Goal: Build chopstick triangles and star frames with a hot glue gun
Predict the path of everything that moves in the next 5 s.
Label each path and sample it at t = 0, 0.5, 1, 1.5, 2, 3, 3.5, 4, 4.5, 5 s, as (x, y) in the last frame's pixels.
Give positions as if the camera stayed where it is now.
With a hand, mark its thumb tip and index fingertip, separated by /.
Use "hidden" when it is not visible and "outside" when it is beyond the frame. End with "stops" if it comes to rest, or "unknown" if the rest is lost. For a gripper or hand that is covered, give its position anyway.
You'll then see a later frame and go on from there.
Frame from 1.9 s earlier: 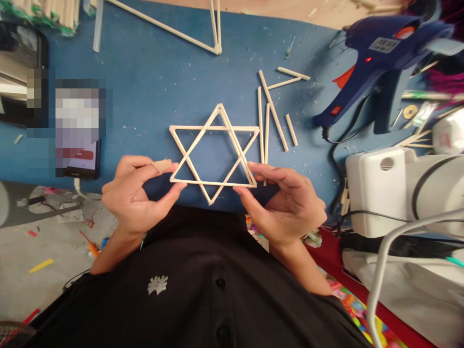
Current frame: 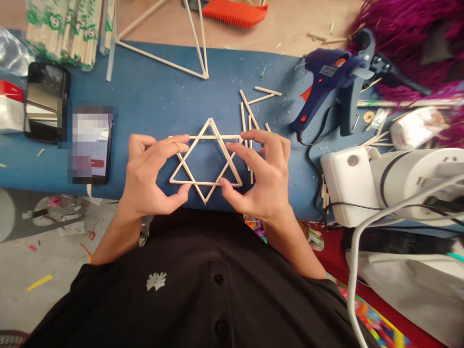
six-pointed chopstick star frame: (207, 160) (207, 160) (207, 160) (208, 159) (207, 161) (207, 160) (207, 160) (208, 158) (206, 159) (198, 158)
left hand: (185, 182)/(191, 152) (183, 189)/(197, 145) (193, 188)/(200, 144) (196, 187)/(200, 144) (180, 184)/(177, 159) (186, 178)/(191, 146) (188, 189)/(201, 143) (191, 180)/(202, 137) (203, 200)/(191, 142) (189, 188)/(181, 186)
right hand: (221, 180)/(225, 149) (219, 177)/(222, 148) (221, 178)/(222, 147) (221, 175)/(221, 147) (226, 191)/(233, 158) (223, 183)/(219, 152) (223, 184)/(219, 143) (221, 174)/(217, 143) (243, 156)/(230, 132) (240, 157)/(230, 140)

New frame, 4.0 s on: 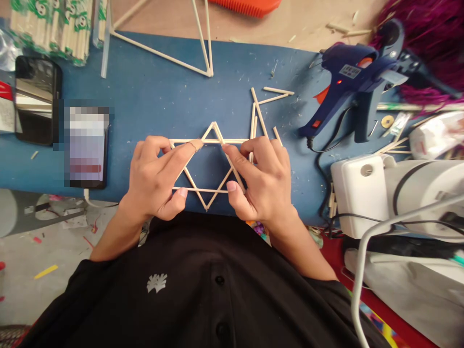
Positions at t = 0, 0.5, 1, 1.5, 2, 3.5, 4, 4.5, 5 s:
six-pointed chopstick star frame: (210, 165) (209, 168) (200, 161) (192, 157) (192, 157) (188, 157) (185, 153) (201, 149) (201, 145)
left hand: (191, 190)/(204, 143) (204, 212)/(192, 151) (189, 194)/(181, 195) (173, 186)/(170, 185) (170, 183)/(169, 179) (183, 190)/(184, 135) (160, 179)/(149, 177) (155, 160)/(155, 144) (153, 157)/(148, 138)
right hand: (224, 183)/(220, 147) (248, 164)/(234, 136) (244, 163)/(234, 145) (231, 168)/(225, 162) (232, 170)/(227, 163) (209, 165)/(206, 144) (217, 183)/(219, 156) (248, 169)/(252, 168) (261, 166)/(262, 168)

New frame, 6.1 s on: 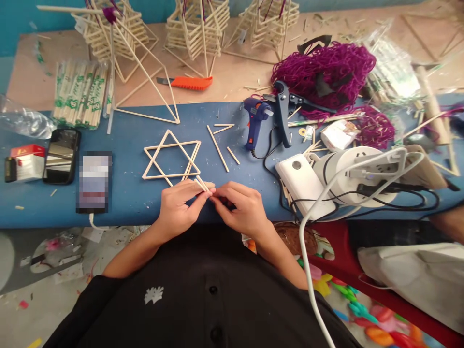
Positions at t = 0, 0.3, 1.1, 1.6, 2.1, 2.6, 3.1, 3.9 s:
six-pointed chopstick star frame: (173, 160) (173, 160) (173, 160) (173, 160) (173, 160) (173, 160) (172, 163) (189, 172)
wooden chopstick piece: (202, 185) (207, 186) (193, 172) (210, 180) (222, 186) (216, 190) (104, 186) (109, 173)
wooden chopstick piece: (205, 185) (210, 186) (196, 172) (214, 183) (224, 188) (217, 190) (102, 185) (108, 172)
wooden chopstick piece: (218, 148) (217, 148) (206, 164) (217, 180) (228, 185) (221, 187) (106, 181) (113, 169)
left hand: (211, 191)/(218, 192) (208, 188)/(217, 189) (213, 180)/(211, 173) (221, 188)/(227, 187) (220, 192)/(225, 196) (215, 192)/(225, 195) (133, 180)/(133, 174) (135, 170)/(135, 165)
right hand: (214, 197)/(212, 199) (228, 165)/(228, 166) (225, 191)/(227, 191) (227, 193)/(225, 186) (216, 191)/(209, 191) (218, 185)/(206, 184) (194, 177)/(183, 176) (199, 183)/(198, 185)

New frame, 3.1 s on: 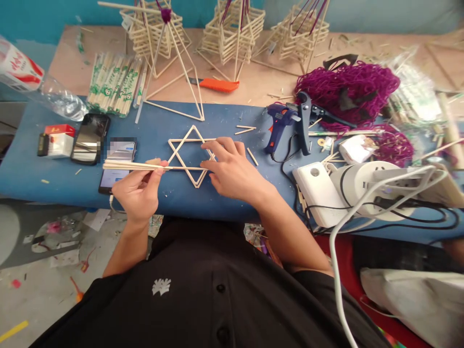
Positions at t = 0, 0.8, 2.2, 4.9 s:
six-pointed chopstick star frame: (194, 156) (216, 164) (234, 97) (234, 97)
wooden chopstick piece: (134, 167) (138, 157) (199, 163) (214, 164)
wooden chopstick piece: (135, 165) (139, 155) (200, 163) (214, 163)
wooden chopstick piece: (136, 163) (141, 153) (202, 163) (210, 160)
left hand: (161, 166)/(161, 160) (162, 156)/(161, 152) (201, 169)/(209, 172) unknown
right hand: (214, 172)/(203, 169) (222, 176)/(219, 179) (192, 170)/(185, 164) (204, 169)/(195, 162)

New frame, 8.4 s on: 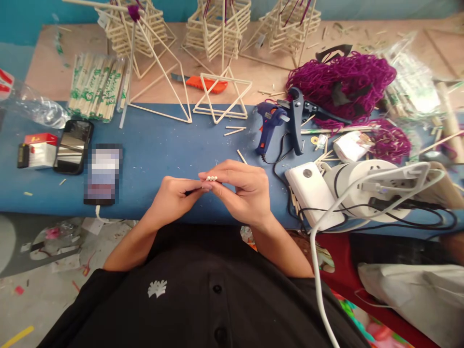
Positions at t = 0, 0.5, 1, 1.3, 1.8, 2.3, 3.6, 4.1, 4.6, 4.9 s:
wooden chopstick piece: (209, 179) (207, 171) (202, 174) (201, 179) (200, 175) (175, 158) (178, 157) (181, 159) stops
wooden chopstick piece: (212, 179) (210, 171) (204, 174) (204, 178) (203, 175) (178, 158) (206, 156) stops
wooden chopstick piece: (215, 179) (212, 171) (207, 174) (206, 179) (204, 175) (180, 157) (205, 157) (204, 164) (195, 182) (198, 179)
left hand: (209, 188)/(214, 189) (209, 179)/(215, 179) (211, 183)/(212, 182) (218, 191)/(213, 183) (217, 186)/(212, 177) (194, 166)/(187, 160) (175, 164)/(179, 163) (173, 168)/(173, 154) (167, 183)/(170, 181) (167, 181)/(172, 181)
right hand: (203, 181)/(196, 182) (203, 167)/(197, 167) (204, 168)/(195, 164) (199, 158)/(196, 146) (195, 150)/(195, 142) (246, 137)/(240, 135) (221, 168)/(218, 170) (223, 174)/(219, 175) (220, 182)/(214, 178) (226, 179)/(219, 173)

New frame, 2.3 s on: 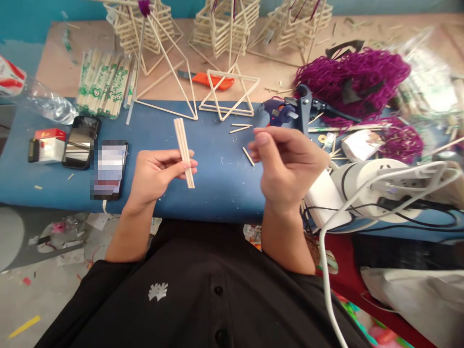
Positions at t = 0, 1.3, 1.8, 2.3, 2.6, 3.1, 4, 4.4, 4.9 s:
wooden chopstick piece: (185, 154) (212, 153) stops
wooden chopstick piece: (187, 153) (211, 153) (209, 160) (200, 178) (203, 176) stops
left hand: (201, 162)/(194, 155) (180, 160)/(185, 160) (178, 164)/(179, 150) (172, 179)/(176, 177) (173, 177)/(177, 177) stops
right hand: (256, 132)/(249, 130) (226, 165)/(223, 167) (229, 171)/(225, 172) (226, 179)/(219, 175) (232, 176)/(225, 170) (229, 173)/(220, 174) (228, 172)/(219, 170) (229, 172)/(219, 169) (234, 175)/(229, 166)

